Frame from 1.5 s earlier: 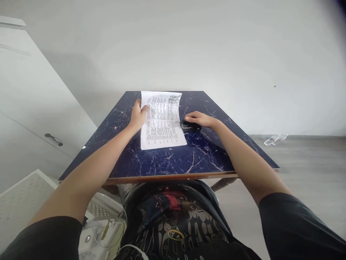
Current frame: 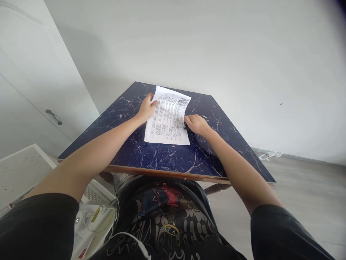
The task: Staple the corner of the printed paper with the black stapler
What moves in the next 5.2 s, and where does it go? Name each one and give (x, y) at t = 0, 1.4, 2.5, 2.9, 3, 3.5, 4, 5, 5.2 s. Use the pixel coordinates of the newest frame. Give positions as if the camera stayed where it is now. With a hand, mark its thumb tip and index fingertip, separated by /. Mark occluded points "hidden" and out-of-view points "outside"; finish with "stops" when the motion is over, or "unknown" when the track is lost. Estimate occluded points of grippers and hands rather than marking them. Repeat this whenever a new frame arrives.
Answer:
printed paper sheets: (168, 117) (165, 126) (168, 133) (167, 135) (166, 137) (159, 137) (158, 128) (161, 123) (162, 124)
black stapler: (192, 127) (196, 127) (204, 127) stops
left hand: (156, 102)/(156, 101) (155, 111)/(155, 105) (170, 124)/(171, 120) (167, 121)/(168, 116) (168, 122)/(170, 117) (173, 123)/(175, 119) (172, 116)/(175, 112) (174, 117)/(173, 121) (173, 118)/(171, 124)
right hand: (186, 117)/(188, 126) (193, 119)/(193, 123) (187, 121)/(183, 122) (176, 126)/(177, 123) (177, 126)/(176, 121) (180, 123)/(184, 117) (177, 120)/(177, 115) (174, 116)/(174, 115) (174, 118)/(173, 120)

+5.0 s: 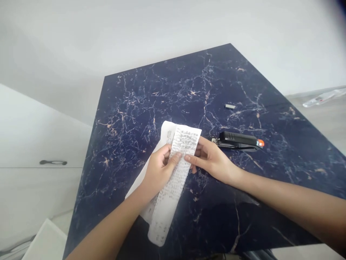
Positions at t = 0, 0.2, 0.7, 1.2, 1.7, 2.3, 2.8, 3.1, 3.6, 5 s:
printed paper sheets: (165, 181) (167, 180) (169, 179) (178, 183) (178, 200) (185, 208) (195, 230) (196, 218) (192, 230) (183, 213)
left hand: (183, 153)/(184, 154) (183, 153)/(181, 159) (182, 152)/(178, 162) (188, 168)/(195, 161) (172, 152)/(167, 136) (159, 153)/(157, 153) (172, 171)/(176, 162) (163, 163)/(168, 152) (173, 169)/(176, 160) (189, 164)/(191, 152)
right hand: (185, 159)/(182, 144) (185, 161)/(183, 153) (190, 154)/(193, 162) (200, 146)/(197, 155) (205, 149)/(196, 135) (201, 155)/(200, 136) (193, 173)/(188, 145) (197, 179)/(188, 141) (196, 182)/(194, 177) (236, 111)/(230, 105)

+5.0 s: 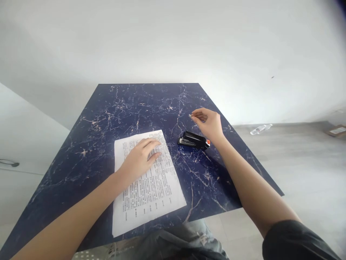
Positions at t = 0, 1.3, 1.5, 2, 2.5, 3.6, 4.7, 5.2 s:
black stapler: (194, 141) (194, 141) (194, 141) (194, 141) (191, 138) (178, 164) (130, 159) (130, 159)
strip of staples: (191, 116) (156, 147) (187, 116) (194, 120) hidden (121, 125) stops
left hand: (160, 153)/(162, 145) (161, 151)/(162, 143) (160, 154)/(162, 149) (156, 154)/(160, 149) (156, 155)/(157, 145) (131, 133)/(137, 133) (118, 128)/(123, 132) (67, 121)/(64, 126)
right hand: (192, 119)/(190, 116) (161, 148)/(158, 153) (189, 120)/(188, 122) (195, 122)/(195, 122) (190, 146)/(183, 136) (177, 157)/(179, 154) (145, 120)/(147, 124) (136, 168)/(132, 156)

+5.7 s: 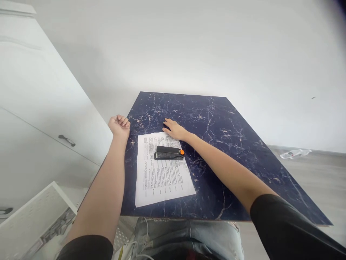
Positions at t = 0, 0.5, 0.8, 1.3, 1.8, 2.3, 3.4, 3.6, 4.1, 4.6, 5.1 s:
black stapler: (169, 153) (169, 153) (169, 153) (171, 158) (197, 156) (194, 149) (196, 144) (196, 143) (200, 145) (199, 144) (194, 146)
left hand: (119, 116)/(116, 120) (123, 116)/(120, 120) (124, 115)/(122, 120) (127, 115)/(124, 119) (156, 123)/(157, 127) (187, 158)/(188, 141) (180, 129)/(182, 129) (182, 134)/(181, 132) (174, 128)/(179, 132) (198, 151)/(200, 140) (160, 126)/(162, 123)
right hand: (162, 128)/(162, 123) (159, 125)/(153, 128) (161, 153)/(152, 146) (171, 162)/(161, 158) (198, 163)/(195, 154) (200, 151)/(196, 144) (203, 151)/(193, 149) (204, 150)/(196, 148) (204, 146)/(203, 141) (199, 153)/(197, 147) (226, 132)/(225, 128)

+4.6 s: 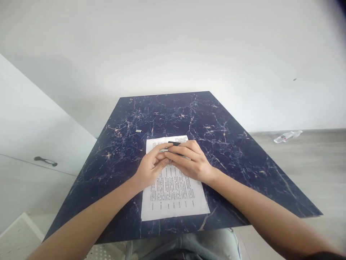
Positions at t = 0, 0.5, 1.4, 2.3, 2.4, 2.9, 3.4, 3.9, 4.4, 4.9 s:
strip of staples: (138, 131) (138, 131) (162, 148) (166, 150) (166, 150) (166, 149) (167, 150) (167, 151) hidden hidden
left hand: (169, 159)/(172, 146) (137, 134)/(140, 130) (161, 148)/(163, 149) (163, 149)/(165, 153) (163, 149)/(165, 152) (162, 148)/(165, 148) (160, 149)/(166, 151) (161, 151)/(166, 152) (162, 154)/(166, 154) (163, 150)/(163, 148)
right hand: (173, 161)/(166, 155) (208, 129)/(207, 125) (177, 153)/(173, 144) (179, 151)/(173, 145) (179, 151)/(173, 145) (179, 151)/(174, 145) (179, 151)/(174, 145) (179, 151)/(174, 145) (178, 158)/(175, 152) (179, 152)/(177, 147)

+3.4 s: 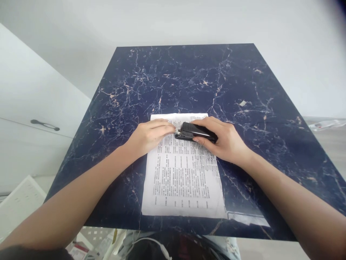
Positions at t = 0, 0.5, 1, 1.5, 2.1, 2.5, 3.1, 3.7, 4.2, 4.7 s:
printed paper sheets: (182, 162) (182, 162) (182, 162) (182, 162) (186, 170) (187, 180) (192, 201) (186, 202) (188, 205) (187, 207)
black stapler: (196, 133) (196, 133) (196, 139) (199, 139) (230, 111) (240, 114) (240, 114) (229, 114) (211, 135) (206, 138)
left hand: (168, 130)/(176, 134) (170, 133)/(176, 135) (171, 137)/(176, 137) (173, 132)/(173, 129) (166, 128)/(165, 124) (166, 133)/(169, 124) (175, 148)/(182, 139) (177, 153)/(188, 138) (179, 154)/(189, 140) (180, 151)/(187, 145)
right hand: (197, 137)/(190, 126) (196, 137)/(190, 126) (195, 147)/(191, 137) (199, 140)/(195, 131) (234, 110)/(233, 102) (213, 126)/(211, 114) (194, 139)/(192, 134) (232, 119)/(230, 108) (215, 138)/(206, 130) (208, 140)/(201, 132)

